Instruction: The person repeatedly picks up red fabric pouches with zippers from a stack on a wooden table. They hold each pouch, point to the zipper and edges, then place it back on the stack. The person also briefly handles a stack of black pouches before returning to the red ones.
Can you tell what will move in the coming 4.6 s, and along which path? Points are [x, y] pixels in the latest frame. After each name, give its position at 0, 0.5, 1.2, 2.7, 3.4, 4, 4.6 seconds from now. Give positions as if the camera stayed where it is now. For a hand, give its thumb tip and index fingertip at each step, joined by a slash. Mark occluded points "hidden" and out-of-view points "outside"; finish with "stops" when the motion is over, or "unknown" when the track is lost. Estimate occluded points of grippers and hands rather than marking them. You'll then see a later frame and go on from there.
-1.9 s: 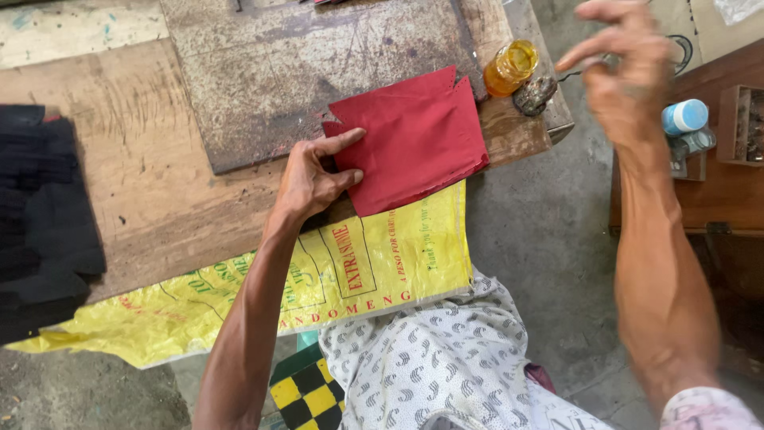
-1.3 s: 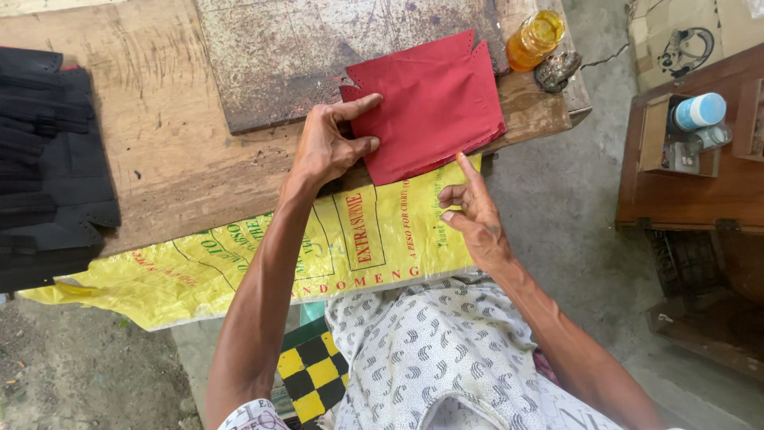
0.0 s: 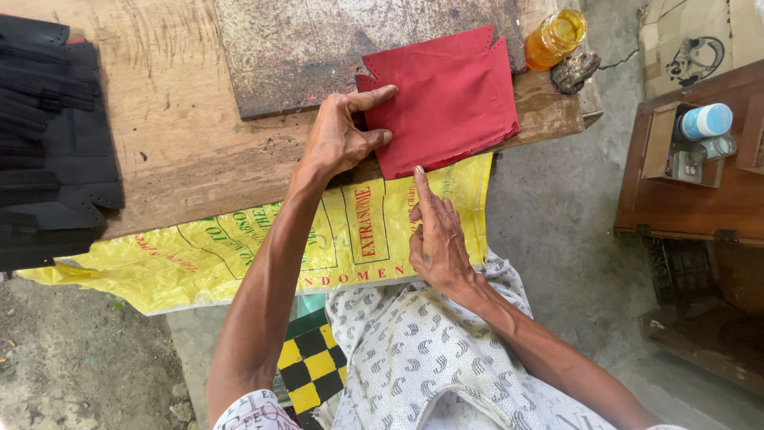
right hand: [424, 237]/[422, 170] [426, 234]/[411, 172] [415, 233]/[391, 175] [416, 227]/[390, 170] [421, 215]/[401, 188] [494, 202]/[478, 156] [489, 197]/[464, 160]

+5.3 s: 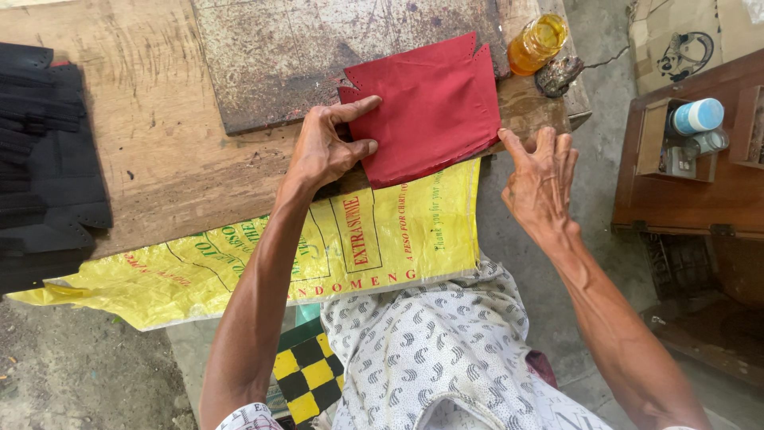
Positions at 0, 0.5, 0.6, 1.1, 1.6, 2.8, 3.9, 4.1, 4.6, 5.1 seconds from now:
plain red fabric pouch panel: [421, 110] [422, 111] [422, 109] [422, 110] [422, 110] [425, 116] outside outside outside outside
left hand: [373, 146]/[378, 98] [373, 148]/[379, 97] [373, 148]/[378, 97] [373, 149]/[378, 97] [372, 147]/[377, 97] [379, 92]/[364, 54] outside outside outside [164, 93]/[136, 71]
right hand: [519, 180]/[506, 132] [523, 176]/[507, 130] [523, 181]/[506, 132] [503, 191]/[476, 152] [475, 204]/[445, 166] [534, 180]/[503, 143] [465, 165]/[482, 124] [466, 161]/[483, 125] [468, 160]/[480, 126] [423, 127]/[427, 83]

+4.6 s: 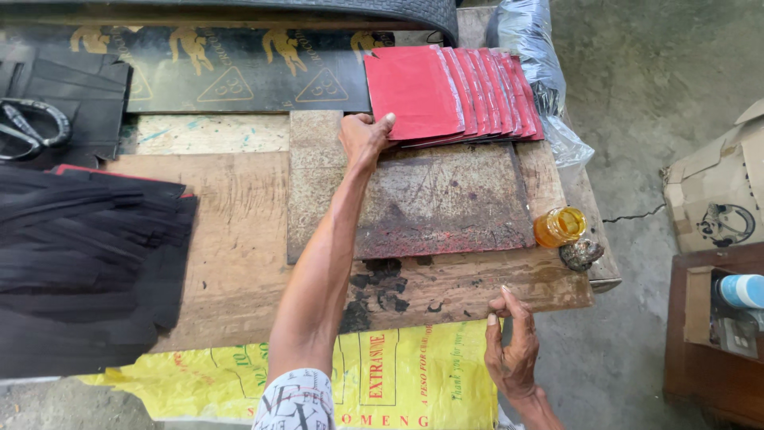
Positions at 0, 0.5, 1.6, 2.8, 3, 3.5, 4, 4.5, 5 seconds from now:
plain red fabric pouch panel: [413, 93] [407, 66] stops
red and black zippered pouch panel: hidden hidden hidden hidden hidden hidden hidden [287, 209] [332, 236]
left hand: [392, 120]/[385, 127] [255, 248]/[241, 232] [78, 352]/[71, 346] [91, 343]/[49, 351] [86, 325]/[39, 326] [131, 227]/[69, 198] [130, 226]/[64, 196] [121, 225]/[62, 199] [317, 257]/[270, 229]
right hand: [494, 319]/[505, 291] [451, 289]/[455, 256] [390, 249]/[387, 216] [199, 291]/[153, 252] [186, 201]/[151, 177] [131, 152]/[94, 115] [136, 152]/[101, 113] [267, 141]/[247, 117] [402, 193]/[394, 155]

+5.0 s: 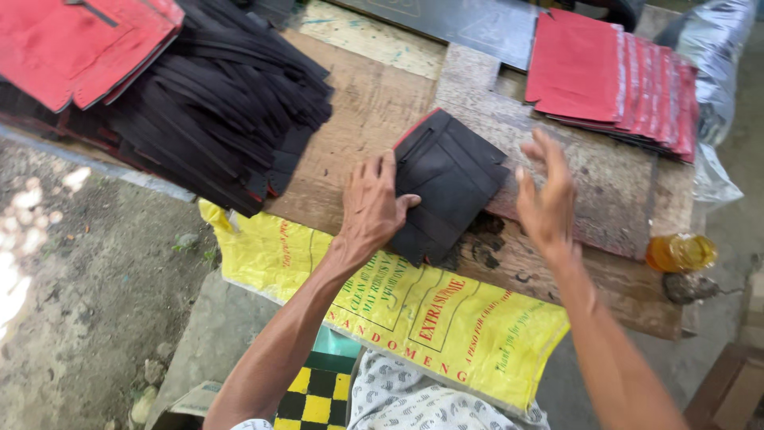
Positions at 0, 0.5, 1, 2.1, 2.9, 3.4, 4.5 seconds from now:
red and black zippered pouch panel: [442, 185] [434, 149] [370, 172] [569, 262] [564, 246] [537, 255] [543, 264]
left hand: [417, 199]/[388, 153] [377, 178]/[377, 159] [373, 180]/[368, 124] [550, 246]/[582, 157] [516, 230]/[515, 219] [491, 239]/[489, 236] [503, 252]/[508, 243]
right hand: [523, 175]/[537, 135] [566, 287]/[587, 261] [561, 292]/[579, 264] [605, 293]/[676, 255] [730, 289]/[716, 257] [675, 308]/[653, 267] [668, 372]/[689, 346]

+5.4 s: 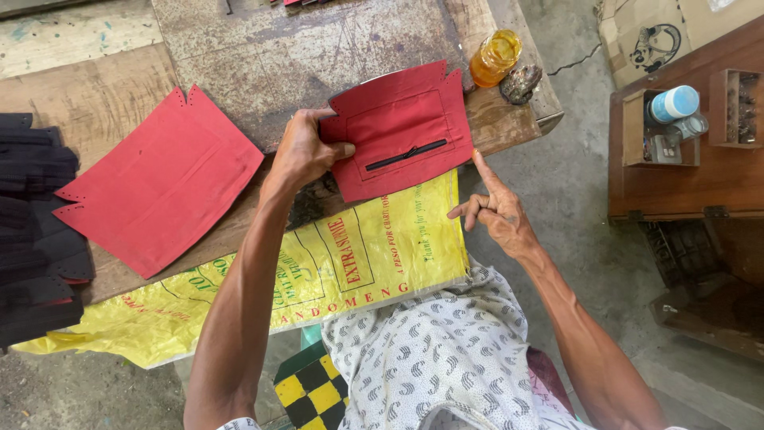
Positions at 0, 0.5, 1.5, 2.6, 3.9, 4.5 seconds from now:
red and black zippered pouch panel: [398, 133] [396, 132] [396, 133] [395, 132] [391, 115] [392, 129]
left hand: [353, 149]/[350, 129] [352, 151]/[350, 132] [352, 151]/[352, 133] [352, 150]/[350, 132] [341, 139]/[337, 124] [352, 147]/[352, 127]
right hand: [479, 216]/[476, 152] [477, 217]/[474, 152] [495, 191]/[476, 149] [473, 207]/[453, 162] [496, 200]/[505, 154] [537, 69]/[512, 46]

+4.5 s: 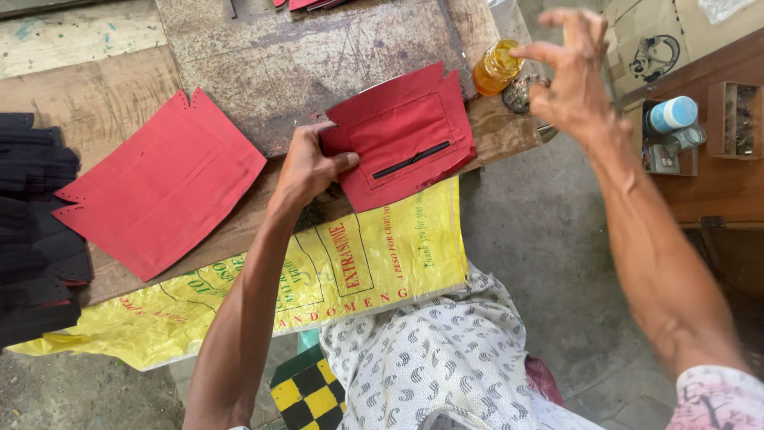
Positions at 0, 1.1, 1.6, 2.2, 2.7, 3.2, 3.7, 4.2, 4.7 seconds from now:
right hand: [544, 82]/[519, 58] [568, 67]/[536, 68] [438, 245]/[449, 179] [426, 250]/[435, 185] [429, 253]/[420, 192] [416, 260]/[389, 203] [411, 259]/[378, 206] [400, 256]/[361, 209] [402, 252]/[362, 206]

